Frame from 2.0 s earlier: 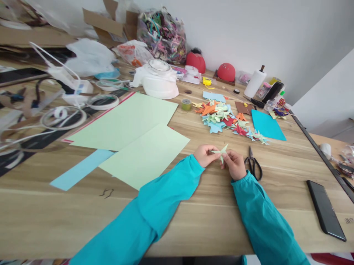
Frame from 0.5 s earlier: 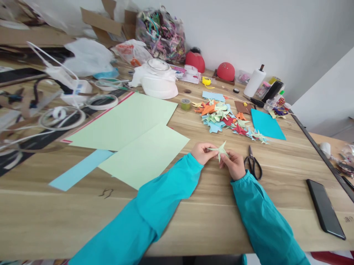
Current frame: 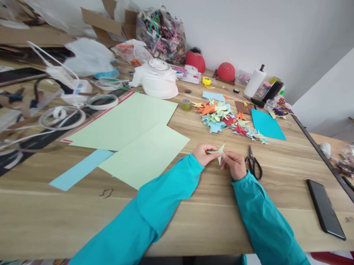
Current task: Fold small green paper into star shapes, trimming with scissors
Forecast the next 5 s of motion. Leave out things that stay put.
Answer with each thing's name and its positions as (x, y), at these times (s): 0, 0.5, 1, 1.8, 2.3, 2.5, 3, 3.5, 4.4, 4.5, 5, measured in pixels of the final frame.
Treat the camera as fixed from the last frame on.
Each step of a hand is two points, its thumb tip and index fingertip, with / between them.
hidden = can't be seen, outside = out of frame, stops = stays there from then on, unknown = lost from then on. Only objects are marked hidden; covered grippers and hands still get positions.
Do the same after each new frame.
left hand: (222, 155)/(220, 153) (222, 154)/(220, 152) (222, 153)/(219, 150) (223, 156)/(221, 147) (223, 158)/(223, 145) (223, 157)/(221, 143) (224, 155)/(221, 144) (218, 149)/(220, 140) (226, 155)/(221, 148) (225, 154)/(219, 147) (220, 146)/(215, 144)
right hand: (223, 154)/(221, 163) (222, 155)/(221, 160) (222, 154)/(219, 162) (225, 152)/(222, 159) (224, 153)/(223, 162) (224, 152)/(223, 161) (224, 152)/(223, 159) (224, 151)/(224, 158) (230, 150)/(221, 151) (227, 151)/(218, 156) (236, 149)/(235, 153)

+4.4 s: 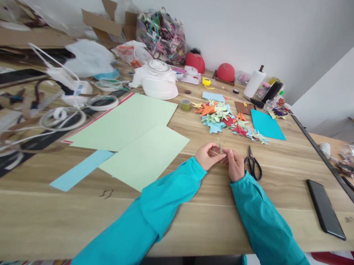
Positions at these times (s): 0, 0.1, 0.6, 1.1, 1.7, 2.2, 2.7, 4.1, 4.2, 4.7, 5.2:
small pale green paper star: (221, 149) (221, 148) (220, 145) (223, 150) (222, 152) (222, 152) (222, 153) (221, 155) stops
left hand: (226, 156)/(221, 149) (225, 154)/(219, 148) (220, 147)/(215, 144) (224, 153)/(221, 149) (224, 155)/(222, 150) (223, 155)/(219, 152) (224, 155)/(221, 152) (223, 153)/(222, 150) (221, 148)/(222, 149) (224, 160)/(223, 154) (223, 158)/(220, 154)
right hand: (230, 150)/(221, 152) (227, 152)/(218, 156) (236, 149)/(234, 153) (225, 152)/(225, 150) (222, 154)/(224, 152) (222, 155)/(223, 153) (223, 155)/(224, 154) (224, 155)/(225, 156) (224, 155)/(225, 156) (222, 157)/(221, 152) (221, 157)/(220, 154)

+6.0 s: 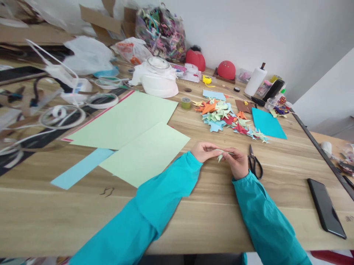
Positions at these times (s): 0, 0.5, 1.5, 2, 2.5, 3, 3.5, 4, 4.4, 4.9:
small pale green paper star: (221, 155) (222, 153) (222, 154) (221, 153) (220, 155) (219, 156) (218, 156) (217, 157) (213, 158) (212, 159)

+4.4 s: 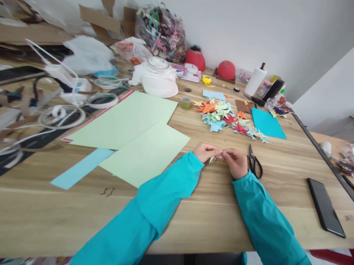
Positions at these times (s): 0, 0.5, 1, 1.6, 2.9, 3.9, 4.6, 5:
small pale green paper star: (213, 158) (213, 159) (213, 156) (220, 153) (218, 156) stops
left hand: (224, 152)/(222, 155) (224, 154)/(222, 154) (222, 153)/(222, 154) (221, 154)/(221, 155) (217, 158)/(216, 160) stops
right hand: (223, 153)/(221, 152) (224, 153)/(221, 152) (224, 154)/(222, 151) (222, 155)/(218, 152) (219, 158)/(217, 158) stops

